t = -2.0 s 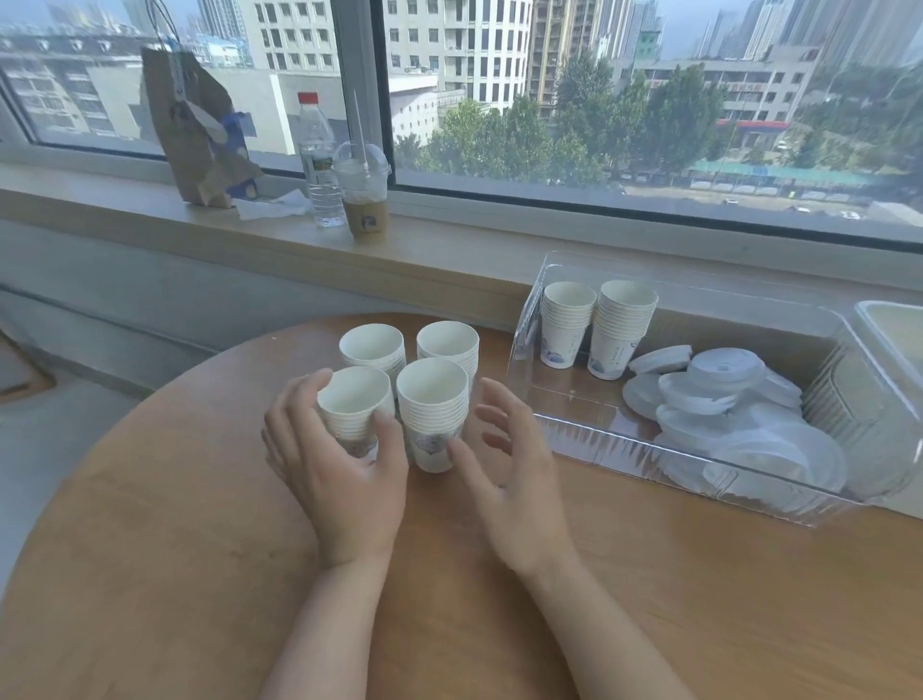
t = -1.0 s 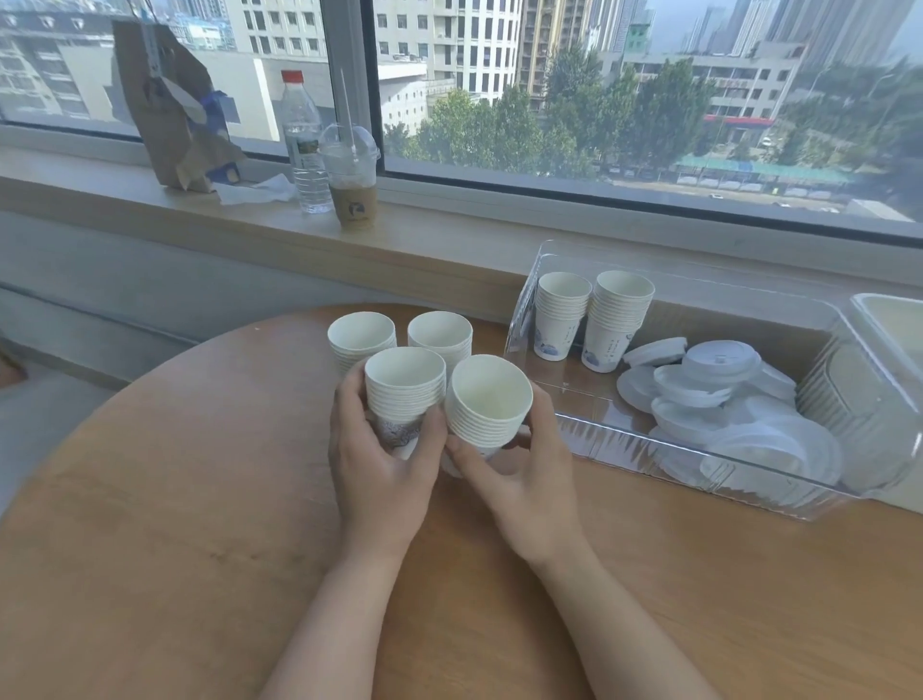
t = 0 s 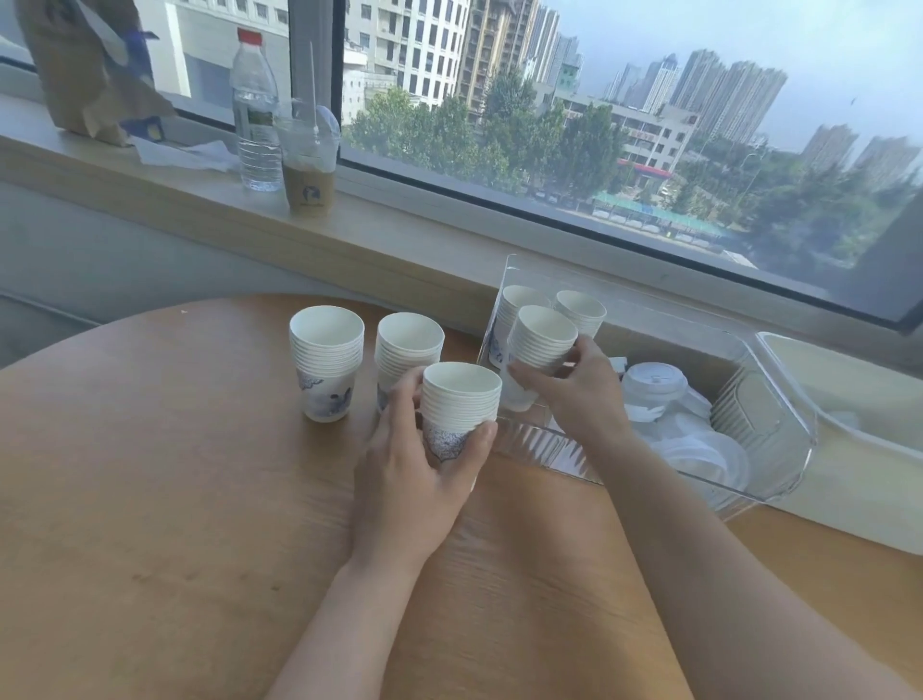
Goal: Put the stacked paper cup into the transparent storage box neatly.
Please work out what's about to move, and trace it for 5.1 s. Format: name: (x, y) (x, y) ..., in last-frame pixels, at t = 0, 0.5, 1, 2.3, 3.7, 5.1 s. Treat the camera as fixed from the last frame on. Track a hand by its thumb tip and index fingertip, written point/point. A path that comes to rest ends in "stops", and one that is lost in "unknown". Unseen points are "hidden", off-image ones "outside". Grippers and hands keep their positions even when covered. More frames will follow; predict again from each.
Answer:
stack of paper cups: (538, 351) (524, 347) (521, 345) (528, 334) stops
stack of paper cups: (457, 411) (464, 414) (465, 415) (597, 347) (586, 354) (586, 354)
stack of paper cups: (407, 355) (407, 355) (407, 355) (407, 355) (407, 355) (459, 366)
stack of paper cups: (327, 362) (327, 362) (327, 362) (327, 362) (327, 362) (362, 371)
left hand: (490, 420)/(431, 368) (493, 426)/(435, 374) (497, 427)/(437, 373) (486, 437)/(474, 396) (352, 391)/(302, 392) (393, 397)/(311, 325)
right hand: (509, 364)/(546, 338) (497, 366)/(537, 335) (493, 366)/(541, 330) (587, 349)/(624, 306) (405, 423)/(456, 362) (434, 395)/(513, 321)

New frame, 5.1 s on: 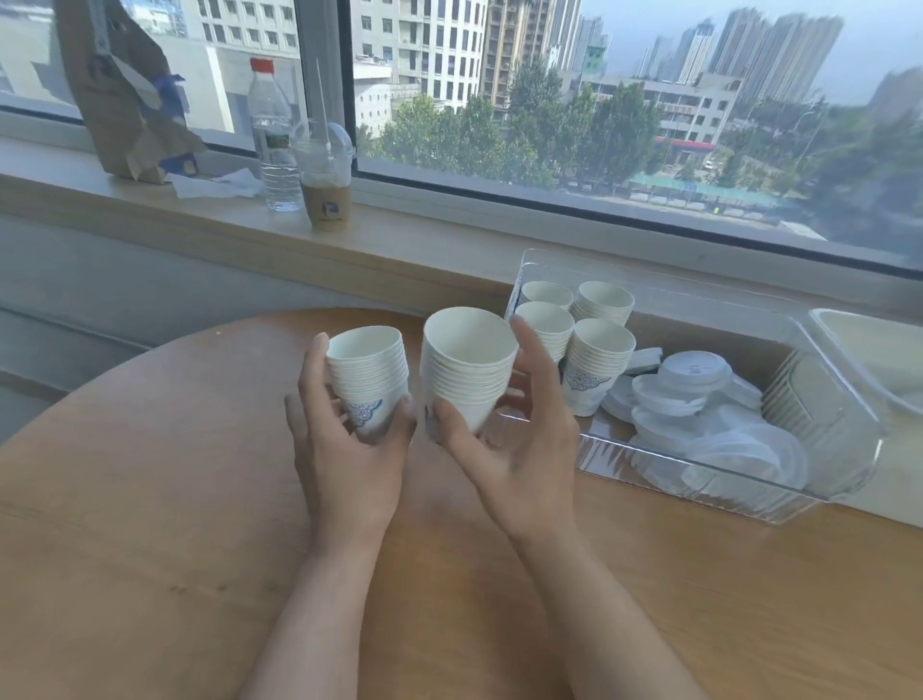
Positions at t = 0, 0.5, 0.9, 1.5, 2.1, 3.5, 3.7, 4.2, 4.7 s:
stack of paper cups: (466, 369) (582, 354) (565, 361) (548, 377) stops
stack of paper cups: (369, 381) (454, 399) (491, 414) (487, 412) (494, 414) (621, 384) (612, 390) (594, 395) (594, 395)
left hand: (408, 404)/(321, 338) (488, 436)/(417, 351) (515, 455)/(461, 361) (510, 451)/(456, 360) (515, 451)/(454, 358) (537, 437)/(540, 419) (536, 439)/(540, 420) (545, 445)/(536, 430) (521, 429)/(510, 419)
right hand: (443, 401)/(520, 319) (552, 373)/(625, 315) (538, 381)/(600, 329) (517, 399)/(567, 349) (527, 382)/(569, 340) (588, 403)/(621, 335) (581, 412)/(614, 347) (609, 403)/(650, 320) (616, 424)/(632, 332)

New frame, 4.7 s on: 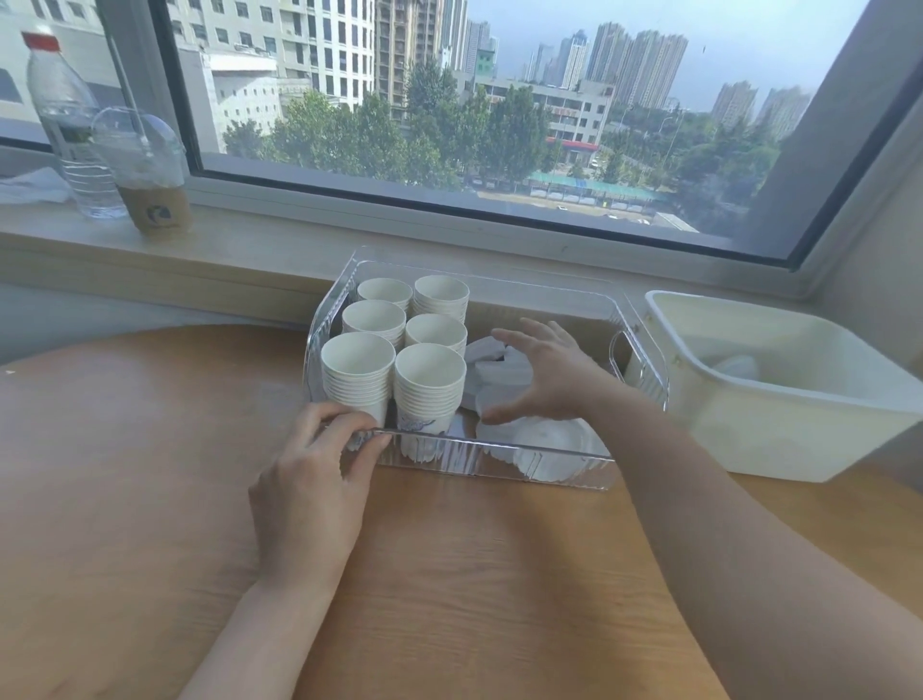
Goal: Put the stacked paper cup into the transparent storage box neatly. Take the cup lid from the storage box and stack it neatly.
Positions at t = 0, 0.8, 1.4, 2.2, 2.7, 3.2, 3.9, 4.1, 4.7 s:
stack of white lids: hidden hidden (511, 367) (515, 562) (463, 592) stops
white cup lid: hidden hidden hidden (463, 534) (450, 499) (436, 501) stops
small stack of white lids: hidden hidden hidden (526, 539) (607, 578) (562, 561) stops
stack of white lids: hidden hidden hidden hidden hidden hidden (523, 406) (548, 401) (569, 572)
small stack of white lids: hidden hidden hidden hidden hidden hidden (504, 371) (532, 351) (551, 508)
left hand: (381, 440)/(367, 432) (380, 442)/(371, 429) (381, 441)/(371, 430) (515, 554)/(481, 450) (443, 511)/(444, 472) (442, 486)/(439, 435) (444, 486)/(440, 434) (442, 476)/(438, 435) (430, 462)/(413, 414)
right hand: (482, 420)/(494, 326) (484, 394)/(491, 349) (501, 382)/(498, 346) (479, 584)/(487, 526) (567, 544)/(566, 505) (525, 414)/(541, 345) (506, 405)/(509, 365) (525, 386)/(538, 340) (554, 519)/(566, 452)

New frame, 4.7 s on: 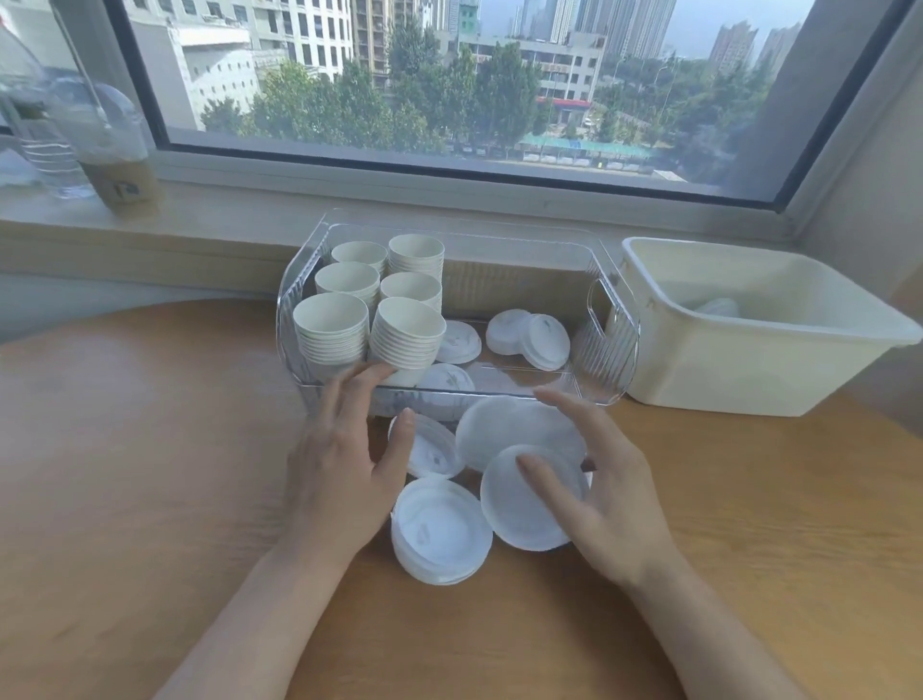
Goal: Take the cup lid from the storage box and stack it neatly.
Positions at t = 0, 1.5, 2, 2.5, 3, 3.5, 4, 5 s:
stack of white lids: (531, 497) (563, 525) stops
white cup lids: (509, 332) (490, 374) (475, 374) (483, 455) stops
white cup lids: (545, 342) (507, 334) (526, 382) (542, 482) stops
bunch of white lids: hidden hidden hidden (472, 369) (476, 359) (472, 344) (482, 354) (612, 467)
left hand: (405, 412)/(389, 369) (408, 417)/(396, 383) (391, 401)/(389, 376) (396, 404)/(396, 385) (397, 403)/(397, 384) (398, 404)/(398, 384) (401, 405)/(398, 385) (402, 508)/(375, 449)
right hand: (526, 457)/(537, 395) (497, 344)/(500, 321) (481, 398)/(471, 358) (478, 350)/(477, 320) (465, 389)/(465, 318) (445, 364)/(441, 304) (459, 375)/(471, 327) (611, 492)/(631, 453)

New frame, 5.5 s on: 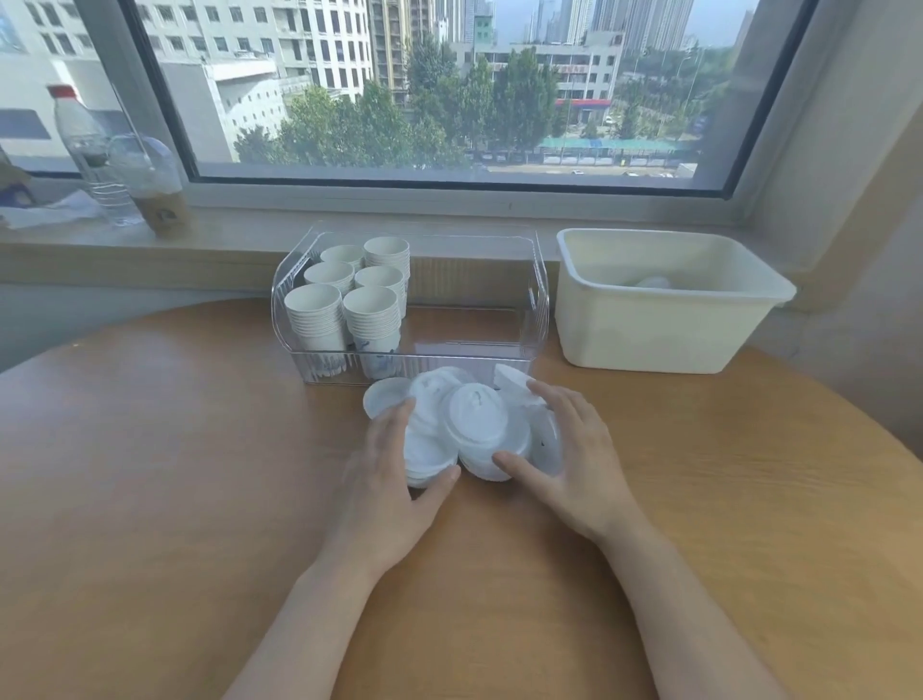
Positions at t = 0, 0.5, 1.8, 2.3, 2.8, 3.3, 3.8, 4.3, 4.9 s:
stack of white lids: (427, 455) (403, 466) (325, 552) (327, 557) (327, 558) (323, 559) (308, 534) (309, 537) (318, 551)
bunch of white lids: (535, 419) (552, 438) stops
short stack of white lids: hidden hidden (350, 508) (350, 508) (350, 508) (350, 508) (371, 514) (381, 523) (315, 561)
left hand: (456, 467)/(411, 395) (435, 495)/(379, 417) (325, 626)/(309, 503) (334, 623)/(310, 506) (333, 630)/(306, 502) (335, 636)/(307, 505) (328, 595)/(284, 486) (328, 599)/(287, 489) (326, 629)/(294, 500)
right hand: (499, 454)/(528, 382) (512, 465)/(546, 399) (319, 578)/(339, 503) (308, 589)/(325, 502) (305, 595)/(326, 515) (303, 599)/(320, 520) (358, 552)/(377, 514) (350, 555)/(403, 469) (320, 594)/(350, 488)

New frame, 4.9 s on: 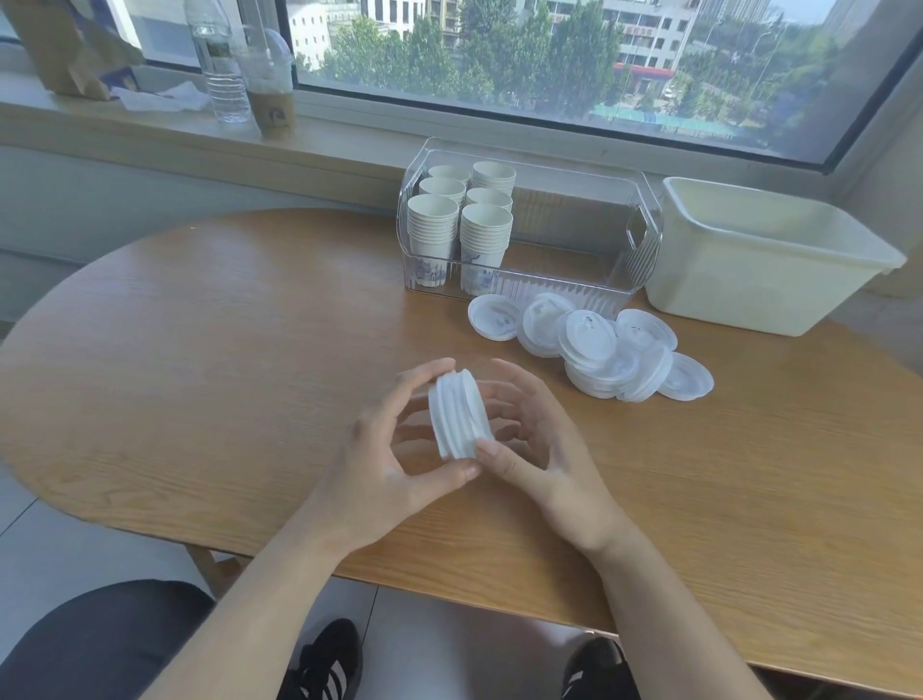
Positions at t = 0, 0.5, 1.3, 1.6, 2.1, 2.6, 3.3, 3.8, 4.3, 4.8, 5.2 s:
stack of white lids: (454, 416) (459, 419) (456, 416) (460, 420) (462, 424) (462, 401) (463, 401) (473, 415) (457, 401) stops
white cup lids: (588, 339) (588, 339) (588, 339) (588, 339) (588, 339) (588, 339) (557, 354) (525, 394) (485, 391) (488, 387) (481, 390)
left hand: (479, 467)/(455, 362) (488, 475)/(471, 367) (486, 466)/(460, 371) (490, 471)/(467, 372) (492, 478)/(469, 369) (494, 447)/(471, 354) (495, 447)/(471, 349) (500, 463)/(483, 366) (489, 442)/(460, 351) (486, 441)/(453, 346) (496, 442)/(462, 345)
right hand: (475, 440)/(495, 363) (474, 448)/(487, 373) (486, 432)/(489, 377) (478, 438)/(487, 380) (482, 438)/(488, 378) (531, 376)/(560, 334) (536, 363)/(556, 311) (529, 389)/(536, 341) (495, 415)/(508, 435) (500, 406)/(500, 385) (489, 415)/(495, 384)

